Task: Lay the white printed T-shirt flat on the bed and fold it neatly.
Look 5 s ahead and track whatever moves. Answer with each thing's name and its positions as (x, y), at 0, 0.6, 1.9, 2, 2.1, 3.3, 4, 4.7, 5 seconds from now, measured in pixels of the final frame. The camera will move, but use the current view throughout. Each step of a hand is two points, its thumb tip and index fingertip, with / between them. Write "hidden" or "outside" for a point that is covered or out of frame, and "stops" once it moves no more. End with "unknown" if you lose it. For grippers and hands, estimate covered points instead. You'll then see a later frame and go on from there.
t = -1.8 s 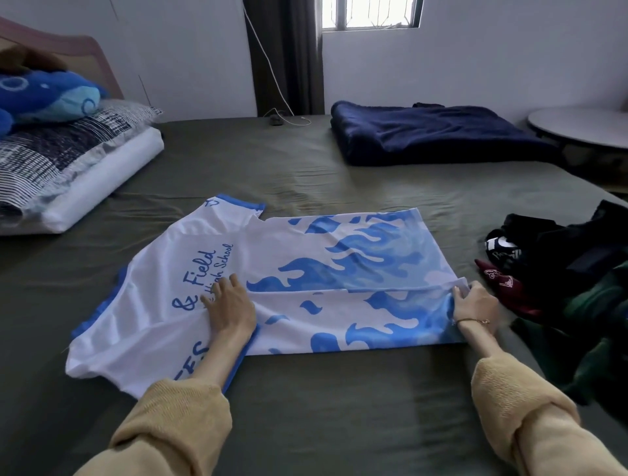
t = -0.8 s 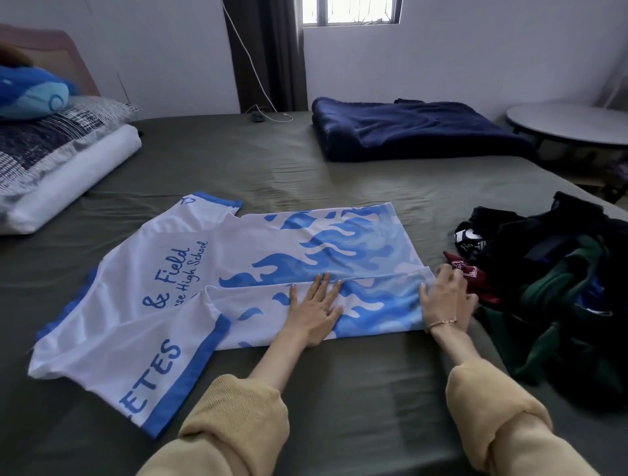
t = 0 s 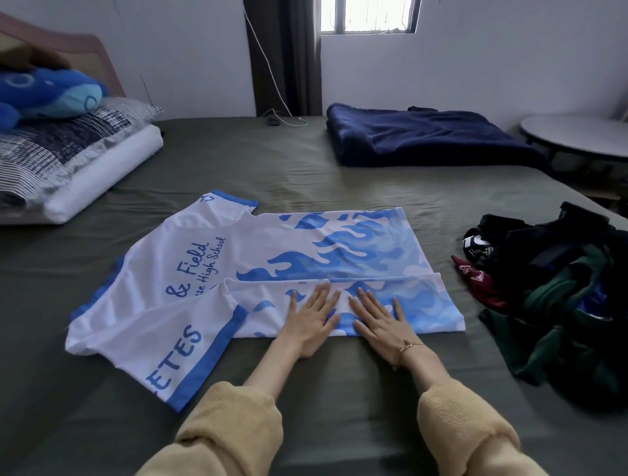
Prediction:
white T-shirt with blue flame print: (263, 279) (269, 279) (250, 274) (250, 274) (249, 273) (244, 274) (237, 273) (243, 275) (243, 279)
left hand: (337, 311)/(337, 284) (181, 308)/(199, 285) (106, 293)/(99, 310) (106, 293)/(101, 303) (108, 289)/(106, 292) (121, 291)/(129, 286) (124, 270)/(142, 285) (151, 281)/(159, 266) (165, 341)/(172, 292)
right hand: (356, 319)/(354, 291) (261, 337)/(246, 314) (205, 277)/(236, 261) (208, 278)/(229, 271) (209, 273)/(223, 271) (213, 262)/(216, 254) (194, 293)/(178, 300) (205, 317)/(199, 282) (258, 333)/(233, 290)

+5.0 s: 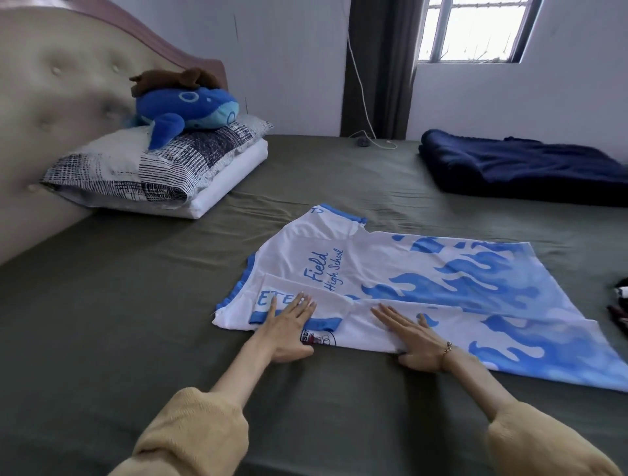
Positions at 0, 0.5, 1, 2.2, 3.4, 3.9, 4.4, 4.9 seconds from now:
white T-shirt with blue flame print: (388, 294) (403, 295) (405, 307) (404, 419) (395, 388) (396, 387) (406, 403) (412, 415)
left hand: (309, 342)/(315, 295) (296, 333)/(317, 290) (287, 341)/(312, 303) (261, 443)/(280, 410) (325, 338)/(335, 328) (354, 305)/(374, 275) (339, 312)/(344, 298) (327, 358)/(320, 357)
right hand: (400, 353)/(374, 304) (509, 358)/(483, 318) (504, 387)/(488, 336) outside/(532, 462) (503, 364)/(493, 346) (497, 316)/(481, 280) (553, 358)/(541, 349) (615, 402)/(601, 406)

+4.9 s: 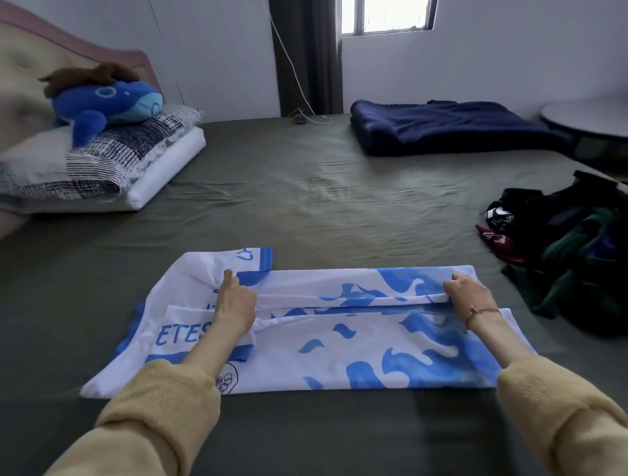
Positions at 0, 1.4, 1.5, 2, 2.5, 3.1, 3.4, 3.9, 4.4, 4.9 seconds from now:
left hand: (249, 297)/(246, 300) (283, 272)/(290, 266) (283, 270)/(282, 268) (306, 272)/(309, 256) (322, 283)/(327, 267) (312, 269)/(305, 269) (317, 276)/(316, 276) (308, 285)/(302, 264) (246, 283)/(247, 263) (191, 272)/(198, 284)
right hand: (454, 285)/(449, 291) (410, 270)/(410, 264) (411, 266)/(418, 275) (394, 272)/(396, 276) (409, 291)/(415, 267) (450, 272)/(449, 279) (415, 290)/(418, 274) (396, 288)/(405, 265) (380, 280)/(395, 262) (248, 277)/(254, 274)

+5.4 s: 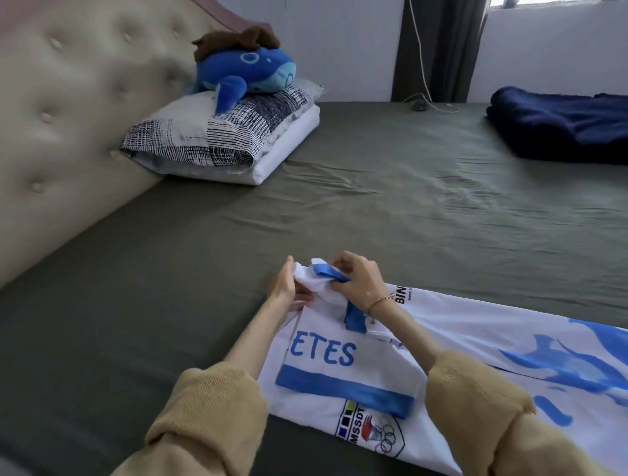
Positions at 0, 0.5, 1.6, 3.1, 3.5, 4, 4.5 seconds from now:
white T-shirt with blue flame print: (451, 348) (455, 361) (449, 377) (484, 390) (469, 387) (491, 393) (452, 386)
left hand: (292, 258)/(311, 275) (292, 293)/(289, 285) (305, 291)/(297, 307) (402, 330)/(401, 297) (622, 399)/(565, 346) outside (573, 364)/(576, 364)
right hand: (332, 281)/(332, 266) (350, 323)/(342, 295) (363, 323)/(377, 277) (426, 341)/(433, 308) outside outside outside

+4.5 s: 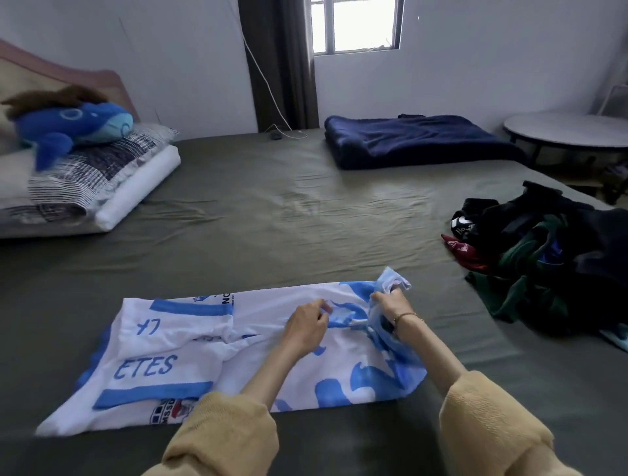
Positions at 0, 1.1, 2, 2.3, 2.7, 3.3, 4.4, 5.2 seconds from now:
white T-shirt with blue flame print: (250, 353) (198, 348) (195, 357) (217, 353) (302, 347) (253, 355) (258, 336) (300, 337)
left hand: (321, 311)/(329, 310) (121, 303)/(139, 331) (192, 347)/(195, 318) (223, 348)/(229, 320) (301, 347)/(308, 319) (204, 323)/(221, 339) (223, 296)/(232, 298) (249, 360)/(267, 356)
right hand: (366, 295)/(375, 290) (110, 314)/(120, 333) (261, 322)/(287, 322) (284, 316)/(299, 319) (373, 305)/(386, 308) (228, 331)/(248, 316) (273, 292)/(275, 286) (348, 367)/(329, 369)

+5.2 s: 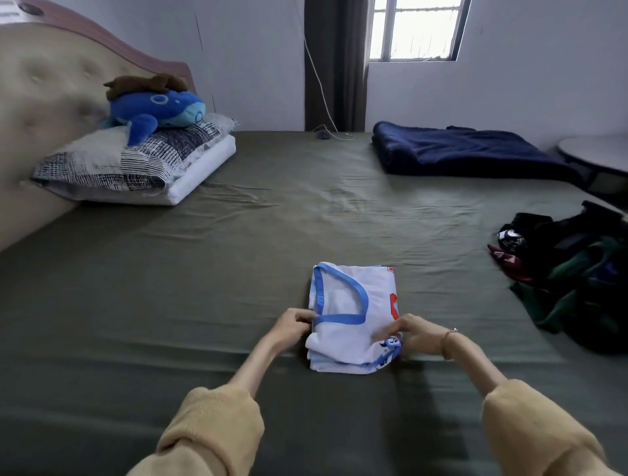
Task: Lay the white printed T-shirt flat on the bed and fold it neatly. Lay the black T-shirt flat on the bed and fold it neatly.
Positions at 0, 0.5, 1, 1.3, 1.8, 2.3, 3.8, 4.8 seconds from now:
white T-shirt with blue flame print: (353, 317) (357, 321) (248, 320) (123, 314) (92, 343) (75, 352) hidden (113, 336)
black T-shirt with red print: hidden hidden hidden hidden hidden hidden outside (347, 304)
left hand: (305, 331)/(321, 330) (325, 316)/(325, 330) (219, 307)/(234, 312) (100, 298)/(116, 296) (54, 337)/(56, 357) (94, 319)/(92, 315) (546, 269)/(557, 277) (280, 281)/(279, 301)
right hand: (396, 350)/(378, 349) (377, 308)/(380, 319) (279, 296)/(264, 300) (164, 288)/(154, 287) (141, 326)/(154, 320) (195, 326)/(195, 334) outside (346, 320)/(345, 291)

